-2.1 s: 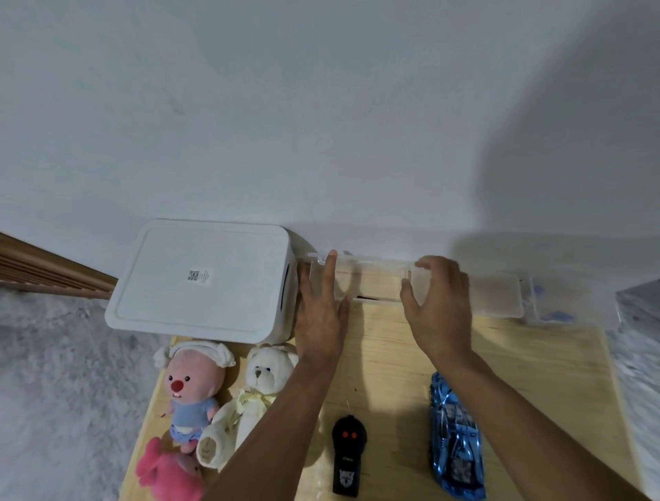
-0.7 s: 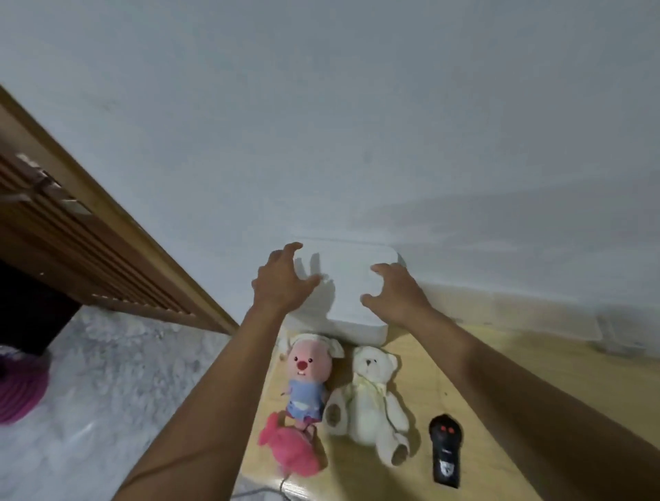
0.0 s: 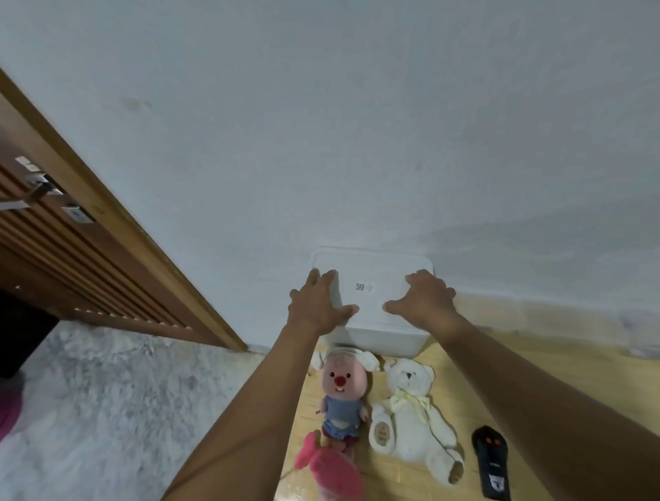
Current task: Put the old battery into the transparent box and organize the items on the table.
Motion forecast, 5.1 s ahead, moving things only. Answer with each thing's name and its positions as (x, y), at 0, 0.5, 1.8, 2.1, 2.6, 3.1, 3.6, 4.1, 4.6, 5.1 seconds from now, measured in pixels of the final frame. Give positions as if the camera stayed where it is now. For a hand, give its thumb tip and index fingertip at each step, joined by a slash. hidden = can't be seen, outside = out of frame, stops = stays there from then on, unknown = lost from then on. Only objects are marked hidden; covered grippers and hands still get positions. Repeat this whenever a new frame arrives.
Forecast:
white bin lid: (367, 289) (388, 278) outside outside stops
pink plush doll in blue dress: (343, 393) (343, 393) (343, 393) (343, 393) (345, 388) (345, 361) (342, 273) (343, 292) (334, 287) (334, 287)
white teddy bear: (412, 418) (412, 418) (412, 418) (412, 418) (395, 402) (395, 371) (375, 279) (372, 297) (388, 295) (388, 295)
pink plush fish: (332, 469) (332, 469) (332, 469) (332, 469) (332, 469) (332, 469) (332, 469) (332, 469) (332, 469) (346, 470)
black remote control: (492, 463) (492, 463) (492, 463) (492, 463) (492, 463) (492, 463) (492, 463) (492, 463) (492, 463) (483, 447)
left hand: (357, 308)/(332, 272) (381, 297)/(348, 258) (632, 417)/(622, 389) (425, 351)/(420, 336) (348, 394)/(342, 355) (348, 370)/(338, 324) (346, 279)/(332, 247) (343, 291)/(338, 278) (364, 310)/(366, 299) (340, 497)/(355, 462)
right hand: (383, 306)/(408, 283) (405, 304)/(428, 265) outside (473, 392)/(475, 357) (386, 409)/(399, 363) (391, 388)/(412, 336) (375, 289)/(379, 249) (375, 308)/(367, 286) (433, 324)/(424, 315) (480, 461)/(492, 436)

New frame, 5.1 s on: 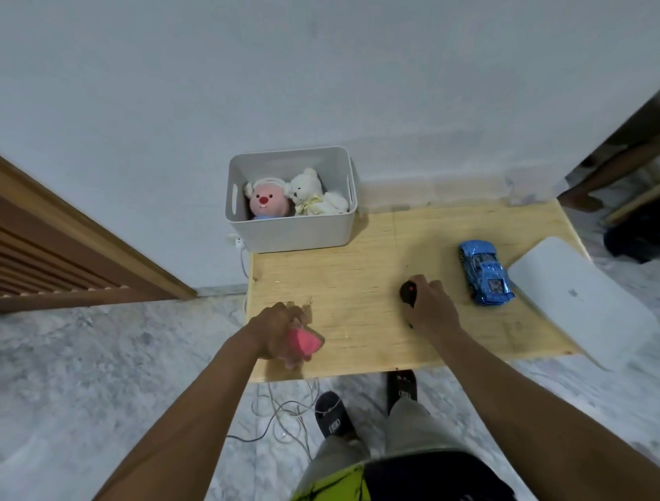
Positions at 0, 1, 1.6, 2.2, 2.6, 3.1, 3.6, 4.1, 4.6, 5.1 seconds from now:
white bin lid: (580, 300) (580, 300) (580, 300) (561, 303) (543, 305) (541, 256) (371, 178) (291, 186) (298, 193) (300, 197)
pink plush fish: (303, 341) (283, 193) (290, 216) (290, 216) (290, 216) (290, 216) (290, 216) hidden hidden hidden
black remote control: (409, 295) (322, 197) (327, 205) (327, 205) (327, 205) (327, 205) hidden hidden hidden hidden
left hand: (300, 359)/(309, 331) (282, 203)/(274, 183) (312, 161)/(311, 153) (570, 263)/(566, 234) (556, 290)/(558, 259) (559, 248)/(551, 213) (368, 181)/(341, 146) (278, 191)/(251, 165) (281, 200)/(257, 177) (255, 177)/(236, 156)
right hand: (407, 304)/(415, 284) (325, 200)/(326, 191) (358, 166)/(356, 153) (613, 311)/(644, 298) (590, 334)/(622, 321) (581, 275)/(612, 260) (393, 192)/(411, 161) (295, 193)/(310, 168) (300, 202)/(314, 174) (309, 182)/(332, 154)

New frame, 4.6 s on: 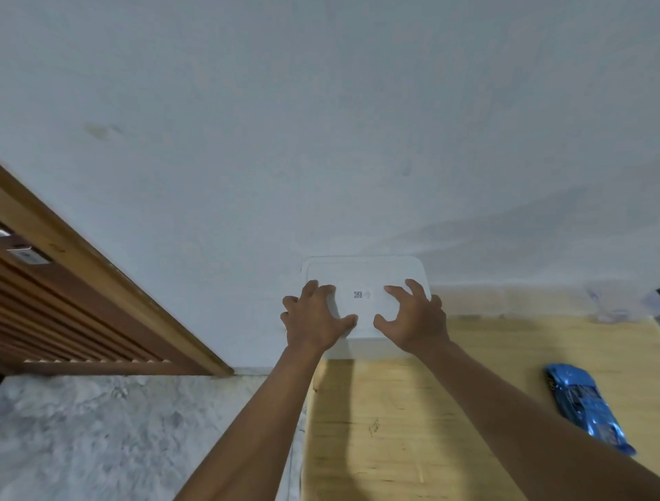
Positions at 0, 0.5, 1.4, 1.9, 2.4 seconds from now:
left hand: (356, 316)/(330, 286) (329, 287)/(310, 263) (334, 286)/(316, 269) stops
right hand: (376, 318)/(388, 287) (382, 294)/(404, 265) (389, 299)/(404, 273) (388, 292)/(408, 262) (391, 284)/(409, 256)

